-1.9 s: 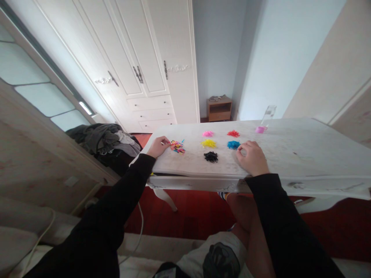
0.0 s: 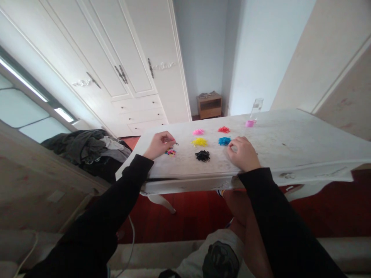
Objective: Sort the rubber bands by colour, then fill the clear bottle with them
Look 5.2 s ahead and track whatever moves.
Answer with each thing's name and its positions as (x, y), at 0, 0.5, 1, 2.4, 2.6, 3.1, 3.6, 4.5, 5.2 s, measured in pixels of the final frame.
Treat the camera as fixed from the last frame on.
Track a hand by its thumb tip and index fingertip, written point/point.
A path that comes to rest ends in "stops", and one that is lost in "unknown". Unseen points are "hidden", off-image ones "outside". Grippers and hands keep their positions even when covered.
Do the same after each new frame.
red rubber band: (176, 144) (206, 146) (205, 150) (194, 129) (194, 127) (207, 136) (207, 133) (225, 126) hidden
left hand: (176, 141)/(173, 142) (209, 148)/(205, 146) (206, 151)/(204, 152) (197, 129)/(195, 125) (196, 127)/(194, 125) (206, 137)/(207, 132) (204, 136)/(205, 132) (201, 136)/(203, 131) (199, 131)/(199, 139)
right hand: (231, 148)/(230, 150) (229, 148)/(229, 151) (228, 149)/(228, 152) (231, 152)/(230, 155) (231, 152)/(230, 154) (210, 141)/(209, 138) (214, 130)/(211, 132) (225, 126)/(224, 127) (227, 121)/(226, 122)

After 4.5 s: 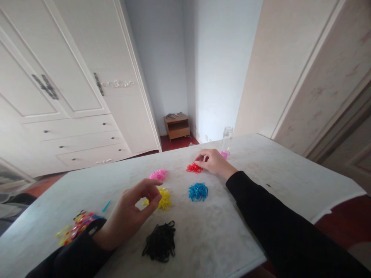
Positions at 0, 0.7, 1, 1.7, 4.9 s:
left hand: (159, 196)/(162, 187) (153, 191)/(155, 203) (146, 186)/(139, 218) (148, 185)/(151, 202) (70, 189)/(72, 194)
right hand: (196, 163)/(195, 164) (197, 155)/(196, 156) (199, 153)/(195, 152) (203, 152)/(202, 153) unknown

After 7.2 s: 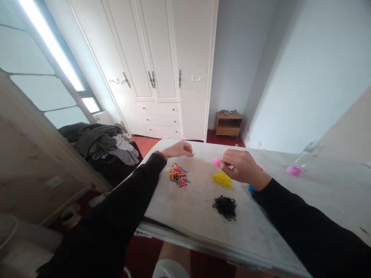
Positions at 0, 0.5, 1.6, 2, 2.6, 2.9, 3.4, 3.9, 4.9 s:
black rubber band: hidden hidden (176, 160) (178, 159) (180, 160) (186, 159) (223, 166) (214, 162) (220, 170)
left hand: (193, 157)/(190, 157) (175, 164)/(175, 162) (175, 162)/(173, 159) (177, 162)/(175, 159) (178, 163)/(178, 161) (185, 162)/(184, 159) (225, 167)/(219, 164) (215, 165)/(212, 163) (222, 174)/(218, 168)
right hand: (222, 161)/(227, 169) (231, 174)/(242, 183) (224, 181)/(237, 190) (223, 183)/(236, 192) (222, 184)/(236, 193) (221, 183)/(231, 190) (220, 171)/(223, 171) (222, 173)/(223, 176) (225, 170)/(223, 172)

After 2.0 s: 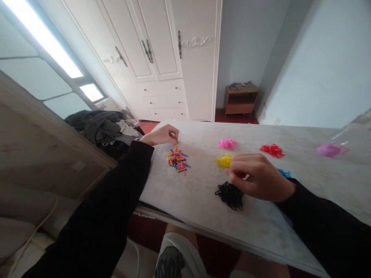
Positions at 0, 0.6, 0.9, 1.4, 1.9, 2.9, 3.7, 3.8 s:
black rubber band: (177, 143) (179, 144) (186, 142) (229, 149) (218, 144) (225, 154) (225, 152) (223, 148)
left hand: (177, 145)/(174, 143) (178, 146)/(178, 144) (185, 146)/(184, 142) (232, 150)/(224, 147) (219, 148)/(215, 146) (227, 158)/(223, 152) (227, 157)/(224, 151) (225, 153)/(223, 147)
right hand: (228, 169)/(245, 181) (227, 171)/(245, 182) (226, 169)/(238, 178) (225, 155)/(230, 155) (229, 157)/(229, 160) (232, 154)/(229, 156) (230, 151)/(229, 154) (233, 149)/(231, 152)

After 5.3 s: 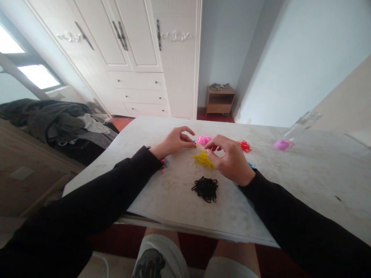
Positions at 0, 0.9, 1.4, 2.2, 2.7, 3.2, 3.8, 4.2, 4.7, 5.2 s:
black rubber band: (195, 144) (197, 145) (200, 147) (200, 150) (199, 150) (202, 151) (202, 151) (203, 149) (200, 183) hidden
left hand: (196, 146)/(194, 137) (198, 147)/(196, 138) (201, 148)/(198, 139) (203, 148)/(200, 139) (203, 147)/(200, 139) (205, 152)/(201, 143) (205, 154)/(203, 145) (204, 147)/(199, 143) (205, 152)/(199, 149) (205, 157)/(202, 147)
right hand: (209, 151)/(206, 152) (203, 158)/(198, 152) (203, 157)/(196, 151) (207, 149)/(203, 153) (207, 150)/(204, 156) (205, 150)/(204, 151) (203, 153)/(199, 154) (206, 150)/(203, 151) (203, 182)/(204, 186) (205, 153)/(202, 152)

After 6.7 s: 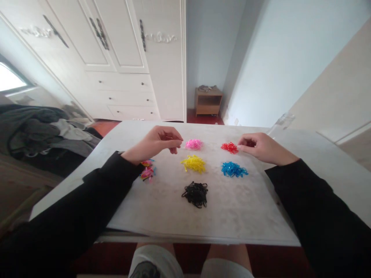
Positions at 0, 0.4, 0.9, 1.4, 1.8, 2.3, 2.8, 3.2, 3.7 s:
blue rubber band: hidden hidden hidden (151, 155) (159, 151) (190, 164) (196, 170) (206, 162) (237, 164)
pink rubber band: hidden hidden (147, 157) (149, 155) (156, 154) (187, 167) (192, 172) (193, 170) (191, 168)
left hand: (183, 145)/(181, 144) (156, 155)/(155, 153) (148, 165)/(148, 161) (151, 158)/(148, 156) (158, 155)/(161, 151) (189, 167)/(191, 157) (195, 174)/(198, 163) (195, 174)/(196, 163) (194, 172)/(192, 162)
right hand: (237, 148)/(240, 151) (237, 145)/(238, 148) (235, 147)/(237, 149) (235, 147)/(236, 149) (234, 147)/(236, 150) (208, 165)/(205, 163) (201, 171)/(193, 169) (214, 160)/(214, 165) (237, 164)/(240, 166)

